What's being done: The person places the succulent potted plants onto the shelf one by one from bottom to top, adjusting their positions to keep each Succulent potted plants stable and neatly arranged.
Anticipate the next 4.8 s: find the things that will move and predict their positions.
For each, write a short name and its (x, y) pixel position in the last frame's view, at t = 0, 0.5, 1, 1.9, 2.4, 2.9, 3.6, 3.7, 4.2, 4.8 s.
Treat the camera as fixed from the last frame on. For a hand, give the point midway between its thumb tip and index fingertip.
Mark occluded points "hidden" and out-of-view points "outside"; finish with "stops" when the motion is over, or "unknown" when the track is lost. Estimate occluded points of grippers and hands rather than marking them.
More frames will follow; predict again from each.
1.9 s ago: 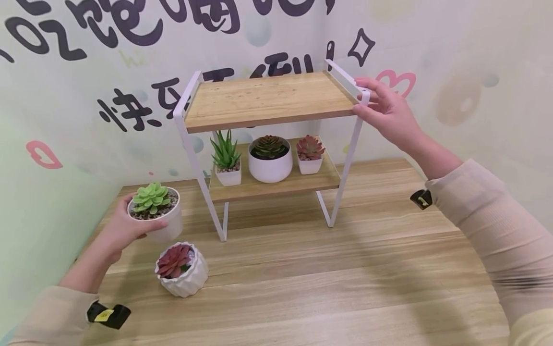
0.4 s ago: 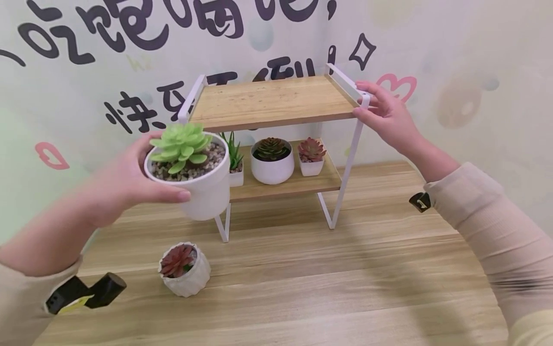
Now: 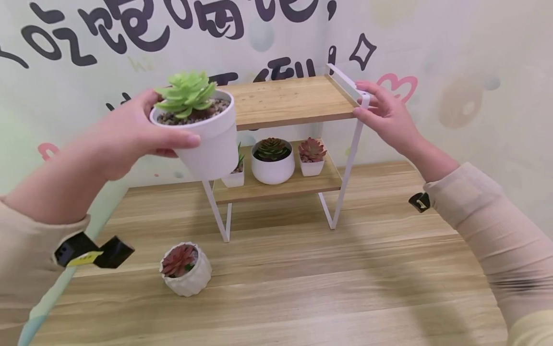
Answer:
light green succulent in tall white pot: (200, 129) (213, 86) (217, 76) (213, 77) stops
left hand: (192, 121) (211, 74) (215, 61) (212, 65) (204, 62) (175, 65) (140, 178) (145, 197) (163, 269) (179, 266)

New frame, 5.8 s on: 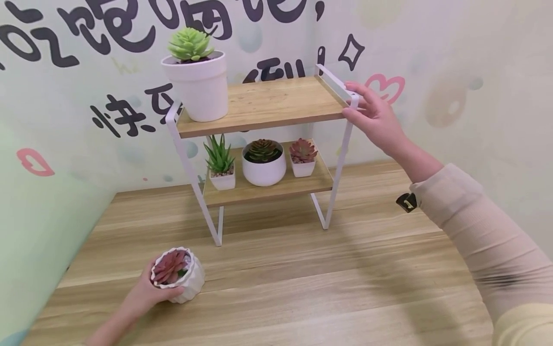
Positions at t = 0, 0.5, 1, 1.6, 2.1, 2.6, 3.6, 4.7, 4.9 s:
red succulent in ribbed white pot: (177, 274) (180, 274) (193, 271) (221, 240) (239, 213) (259, 179) (289, 75) stops
left hand: (175, 270) (178, 271) (192, 266) (220, 237) (239, 205) (256, 172) (292, 65) stops

